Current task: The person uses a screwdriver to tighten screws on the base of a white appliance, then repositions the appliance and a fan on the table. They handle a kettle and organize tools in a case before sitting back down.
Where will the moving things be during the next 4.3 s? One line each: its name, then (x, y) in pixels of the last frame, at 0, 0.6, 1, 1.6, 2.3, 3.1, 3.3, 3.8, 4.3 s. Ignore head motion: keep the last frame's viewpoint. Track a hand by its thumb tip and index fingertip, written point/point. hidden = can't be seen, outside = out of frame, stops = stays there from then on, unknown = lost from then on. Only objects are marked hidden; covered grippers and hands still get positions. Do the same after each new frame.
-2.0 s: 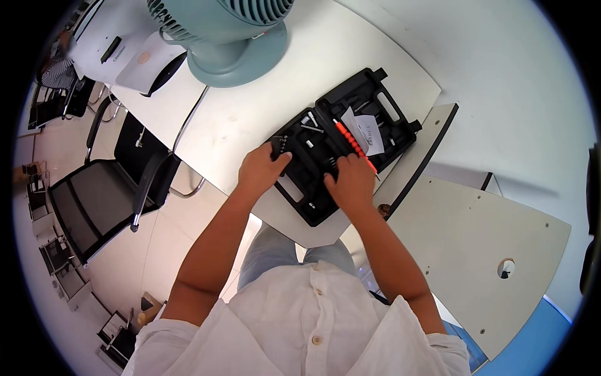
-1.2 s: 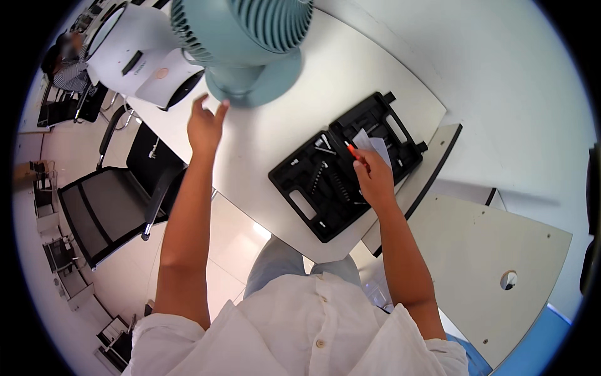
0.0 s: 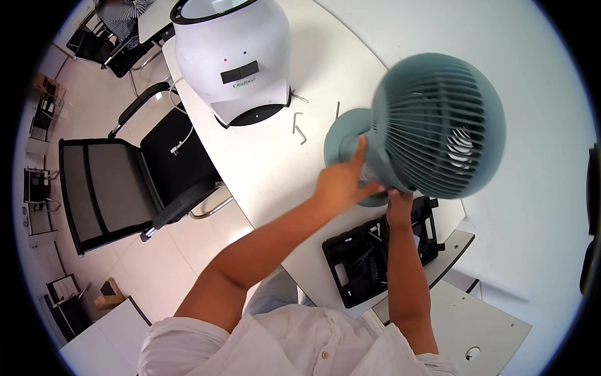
teal desk fan: (423, 132) (448, 161) (448, 162) (410, 136) (373, 94) (365, 117) stops
open black tool case: (376, 252) (376, 252) (376, 252) (376, 252) (376, 252) (388, 257) (362, 271) stops
left hand: (380, 190)/(358, 136) (437, 211)/(435, 158) (439, 214)/(438, 163) (361, 190)/(343, 143) (322, 102)/(314, 76) (318, 229)/(315, 222) (294, 247)/(297, 243) (289, 356)/(295, 355) (245, 363)/(252, 362)
right hand: (392, 188)/(398, 167) (446, 212)/(426, 182) (443, 209)/(423, 182) (368, 191)/(380, 175) (352, 145)/(368, 129) (348, 313)/(365, 296) (330, 334)/(346, 318) (317, 359)/(320, 353) (255, 352)/(255, 346)

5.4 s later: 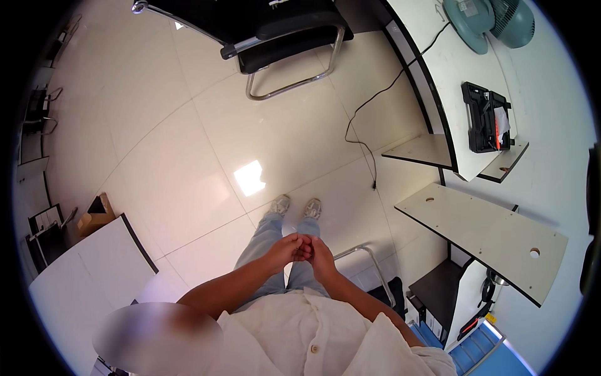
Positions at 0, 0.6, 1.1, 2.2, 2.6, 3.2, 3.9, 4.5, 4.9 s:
left hand: (300, 239)/(308, 242) (335, 232)/(344, 231) (354, 257)/(361, 256) (409, 293)/(415, 292) (395, 278)/(399, 274) (405, 252)/(406, 235) (473, 191)/(479, 169) (473, 107)/(478, 91) (462, 90)/(460, 86)
right hand: (316, 238)/(302, 238) (356, 234)/(337, 220) (362, 253)/(347, 241) (408, 271)/(402, 266) (376, 279)/(373, 276) (430, 286)/(428, 282) (450, 289)/(447, 287) (427, 286)/(422, 286) (425, 278)/(420, 278)

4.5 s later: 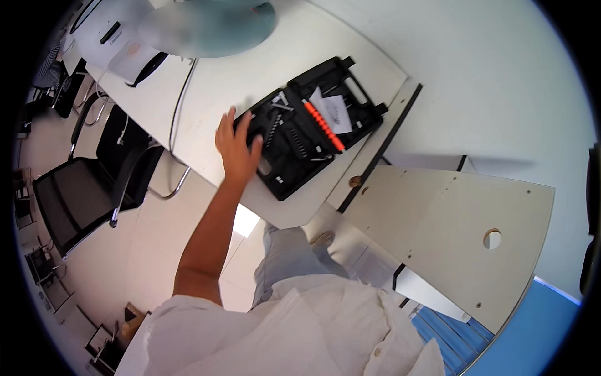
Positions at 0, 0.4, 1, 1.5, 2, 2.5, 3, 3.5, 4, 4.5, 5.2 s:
open black tool case: (308, 127) (308, 128) (260, 114) (288, 116) (292, 121) stops
left hand: (258, 138)/(250, 115) (252, 116)/(250, 112) (202, 122)/(202, 120) (230, 121)/(226, 111) (318, 259)/(325, 247) (268, 244)/(267, 236) (317, 254)/(314, 246) (350, 297)/(343, 291) (335, 312)/(327, 307) (346, 292)/(343, 286) (336, 297)/(332, 289)
right hand: (377, 293)/(374, 293) (370, 287)/(366, 287) (368, 284)/(364, 282) (373, 296)/(371, 295) (411, 300)/(413, 293) (413, 304)/(409, 302) (427, 307)/(424, 304) (449, 288)/(446, 288) (446, 292)/(444, 292) (461, 269)/(461, 267) (408, 317)/(409, 313)

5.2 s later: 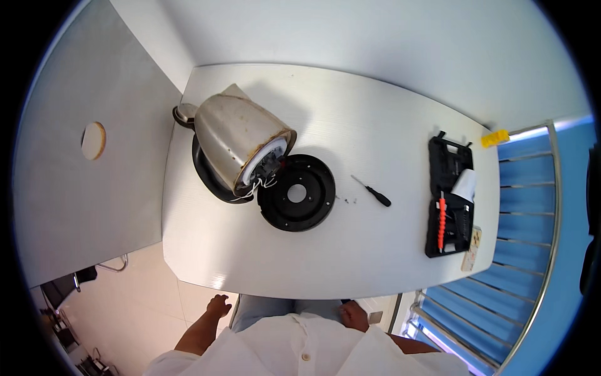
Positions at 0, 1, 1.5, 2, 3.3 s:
black office chair with chrome arms: hidden hidden hidden (298, 275) (296, 287)
right hand: (342, 310)/(342, 303) (348, 298)/(350, 292) (346, 286)/(347, 278) (346, 271)/(347, 262) (342, 269)/(343, 261)

